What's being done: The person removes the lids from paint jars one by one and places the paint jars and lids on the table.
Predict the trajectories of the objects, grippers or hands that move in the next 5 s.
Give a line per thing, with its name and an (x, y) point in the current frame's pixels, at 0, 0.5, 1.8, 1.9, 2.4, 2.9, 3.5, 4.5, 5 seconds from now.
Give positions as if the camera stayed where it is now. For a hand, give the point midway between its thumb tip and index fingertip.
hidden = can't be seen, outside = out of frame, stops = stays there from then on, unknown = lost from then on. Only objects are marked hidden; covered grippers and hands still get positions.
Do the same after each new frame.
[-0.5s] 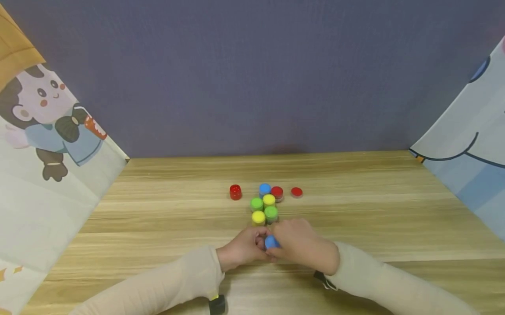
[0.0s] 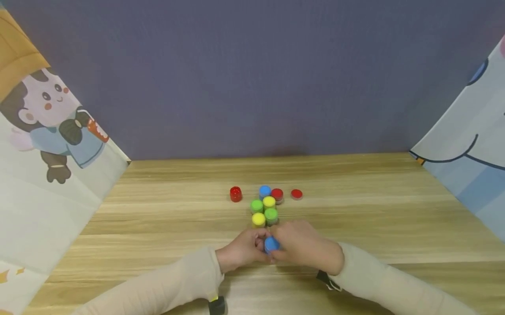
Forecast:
blue paint jar: (270, 249) (270, 250) (242, 228) (240, 225) (228, 211) (219, 202) (218, 195) (222, 193) (223, 193)
blue jar lid: (271, 243) (273, 244) (299, 217) (301, 215) (309, 204) (309, 199) (309, 196) stops
left hand: (278, 256) (277, 257) (248, 235) (246, 232) (234, 215) (224, 207) (223, 200) (227, 197) (228, 197)
right hand: (275, 253) (277, 252) (301, 223) (303, 221) (312, 208) (314, 203) (314, 200) (312, 198) (300, 201)

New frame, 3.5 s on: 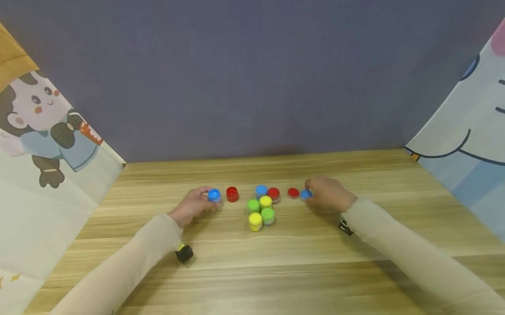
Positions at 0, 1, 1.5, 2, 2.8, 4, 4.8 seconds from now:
green paint jar: (267, 218) (267, 218) (267, 218) (267, 218) (268, 218) (268, 251) (268, 252)
green jar lid: (267, 213) (267, 213) (267, 213) (267, 213) (268, 213) (268, 247) (268, 248)
left hand: (219, 200) (223, 197) (224, 197) (225, 198) (218, 195) (260, 246) (274, 257)
right hand: (311, 198) (309, 196) (297, 200) (274, 217) (272, 222) (271, 252) (270, 256)

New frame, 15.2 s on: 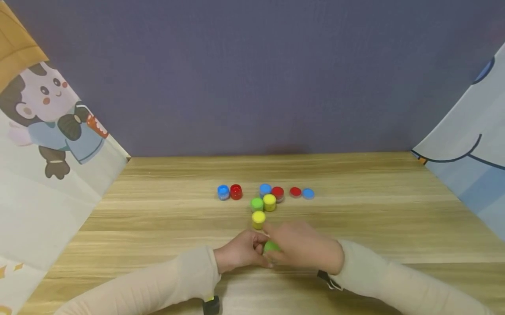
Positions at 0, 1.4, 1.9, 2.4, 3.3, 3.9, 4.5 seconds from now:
green paint jar: (270, 251) (270, 253) (270, 250) (269, 251) (262, 247) (245, 225) (240, 210)
green jar lid: (271, 247) (272, 247) (271, 246) (272, 247) (292, 228) (296, 209) (297, 206)
left hand: (276, 263) (277, 263) (277, 263) (278, 261) (269, 255) (251, 231) (245, 215)
right hand: (269, 251) (273, 251) (274, 255) (276, 257) (298, 234) (302, 216) (305, 212)

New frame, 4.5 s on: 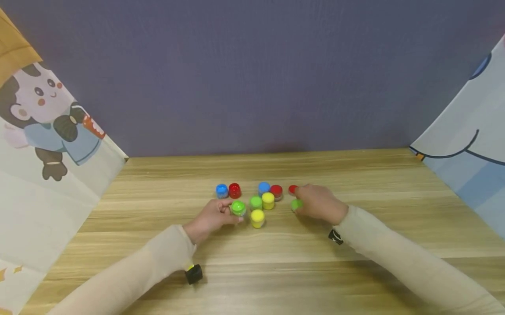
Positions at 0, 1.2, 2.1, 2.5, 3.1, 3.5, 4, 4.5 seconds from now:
yellow paint jar: (257, 218) (257, 218) (257, 218) (258, 216) (268, 235) stops
left hand: (244, 214) (239, 208) (240, 203) (244, 205) (266, 236) (272, 246) (274, 247) (274, 250)
right hand: (304, 210) (301, 210) (267, 226) (262, 223) (271, 240) (272, 248) stops

